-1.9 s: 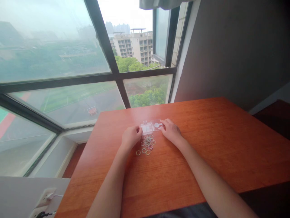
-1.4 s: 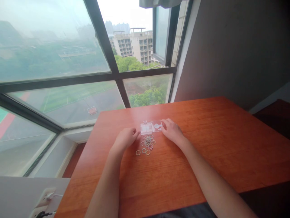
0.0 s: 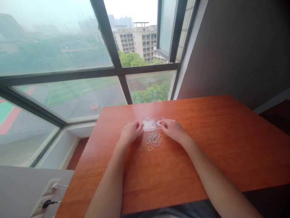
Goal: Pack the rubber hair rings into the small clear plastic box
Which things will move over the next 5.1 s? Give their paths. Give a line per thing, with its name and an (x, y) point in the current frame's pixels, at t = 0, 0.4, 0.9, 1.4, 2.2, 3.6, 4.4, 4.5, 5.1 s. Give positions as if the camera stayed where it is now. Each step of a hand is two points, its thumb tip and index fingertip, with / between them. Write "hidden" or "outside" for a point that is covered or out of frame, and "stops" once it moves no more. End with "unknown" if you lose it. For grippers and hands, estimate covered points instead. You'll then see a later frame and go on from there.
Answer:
pale yellow hair ring: (148, 141) (148, 141) (148, 141) (148, 141) (148, 141) hidden (145, 124) stops
left hand: (142, 125)/(139, 131) (144, 127)/(142, 131) (145, 131)/(143, 135) (146, 131)/(143, 136) (145, 130)/(142, 136) (146, 142)/(147, 146) (143, 125)/(144, 126) (144, 125)/(145, 125) (143, 123)/(144, 122)
right hand: (162, 127)/(159, 126) (160, 130)/(158, 131) (161, 134)/(159, 137) (160, 134)/(159, 136) (160, 134)/(159, 137) (160, 134)/(158, 135) (159, 132)/(155, 130) (159, 133)/(155, 132) (161, 132)/(157, 130)

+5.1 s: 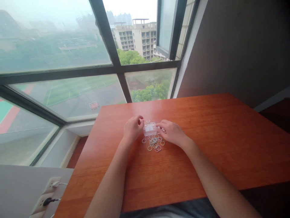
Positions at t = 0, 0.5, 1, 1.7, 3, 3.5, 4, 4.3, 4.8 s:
yellow hair ring: (150, 148) (150, 148) (150, 148) (150, 148) (144, 126) (145, 123) (146, 123) hidden hidden
yellow hair ring: (162, 143) (162, 143) (162, 143) (163, 141) (149, 123) (150, 122) hidden hidden hidden
left hand: (143, 122)/(143, 120) (144, 124)/(144, 122) (139, 125)/(139, 125) (142, 143)/(144, 146) (142, 127)/(143, 128) (142, 124)/(143, 124) (143, 122)/(144, 121) (139, 123)/(143, 120) (142, 127)/(146, 125)
right hand: (161, 130)/(156, 129) (162, 132)/(161, 134) (164, 138)/(164, 140) (166, 139)/(166, 142) (151, 123)/(151, 124) (154, 122)/(151, 121) (158, 124)/(154, 122) (159, 134)/(157, 137) (157, 142)/(156, 145)

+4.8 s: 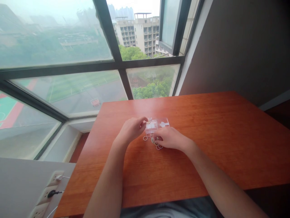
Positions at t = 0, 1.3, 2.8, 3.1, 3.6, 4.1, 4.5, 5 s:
green hair ring: hidden hidden hidden (153, 138) (153, 138) (157, 129) (156, 125) (148, 125)
left hand: (143, 124)/(147, 122) (154, 142)/(152, 146) (147, 120)/(148, 121) (145, 121)/(145, 121) (145, 121)/(145, 122) (149, 124)/(151, 124) (153, 127)/(155, 127) (146, 126)/(146, 128)
right hand: (158, 140)/(158, 143) (163, 128)/(162, 129) (160, 126)/(158, 126) (161, 131)/(159, 132) (160, 137)/(159, 138) (160, 130)/(159, 132) (160, 127)/(158, 127) (160, 129)/(159, 130)

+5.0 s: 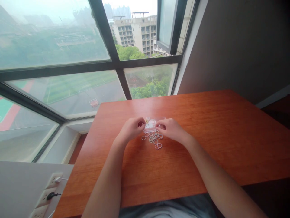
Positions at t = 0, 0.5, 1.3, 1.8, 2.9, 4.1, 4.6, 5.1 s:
left hand: (144, 126)/(145, 127) (144, 126)/(144, 128) (148, 128)/(149, 128) (151, 129)/(155, 129) (143, 127)/(145, 127) (142, 126)/(144, 128) (141, 126)/(144, 126) (149, 130)/(153, 130)
right hand: (159, 128)/(157, 130) (159, 131)/(157, 132) (158, 132)/(156, 133) (157, 130)/(156, 131) (160, 138)/(160, 141) (160, 131)/(158, 132) (160, 134)/(159, 135) (158, 133)/(157, 134)

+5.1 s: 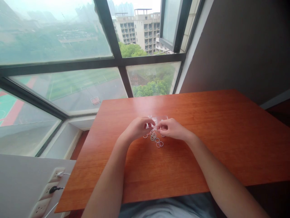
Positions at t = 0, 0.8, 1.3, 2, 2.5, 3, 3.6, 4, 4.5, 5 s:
green hair ring: (153, 137) (153, 137) (153, 137) (153, 137) (154, 124) (148, 123) hidden hidden hidden hidden
green hair ring: hidden hidden hidden hidden (153, 137) (153, 137) (153, 137) (152, 130) (154, 124) (148, 124)
left hand: (151, 128)/(154, 128) (143, 122)/(145, 123) (143, 123)/(145, 123) (144, 123)/(146, 124) (150, 127)/(154, 127) (146, 123)/(147, 125) (145, 123)/(146, 124) (146, 124)/(149, 125) (151, 127)/(154, 127) (145, 123)/(146, 124)
right hand: (160, 131)/(158, 132) (159, 135)/(156, 137) (157, 136)/(152, 136) (157, 139)/(157, 141) (155, 127)/(155, 126) (156, 130)/(154, 130) (156, 138)/(157, 141) (156, 134)/(155, 135) (156, 127)/(156, 128) (162, 125)/(160, 125)

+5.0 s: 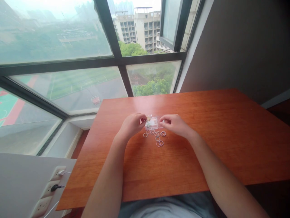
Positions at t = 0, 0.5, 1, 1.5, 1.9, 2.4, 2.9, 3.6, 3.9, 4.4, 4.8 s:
pale blue hair ring: (158, 139) (158, 139) (158, 139) (158, 139) (156, 139) (156, 139) (155, 125) hidden hidden hidden hidden
right hand: (161, 124)/(160, 124) (165, 128)/(163, 131) (162, 134)/(160, 135) (158, 137)/(158, 139) (157, 135)/(158, 137) (158, 137)/(158, 139) (158, 127)/(157, 128) (160, 120)/(159, 120) (160, 122)/(158, 122) (160, 133)/(159, 134) (161, 133)/(159, 135)

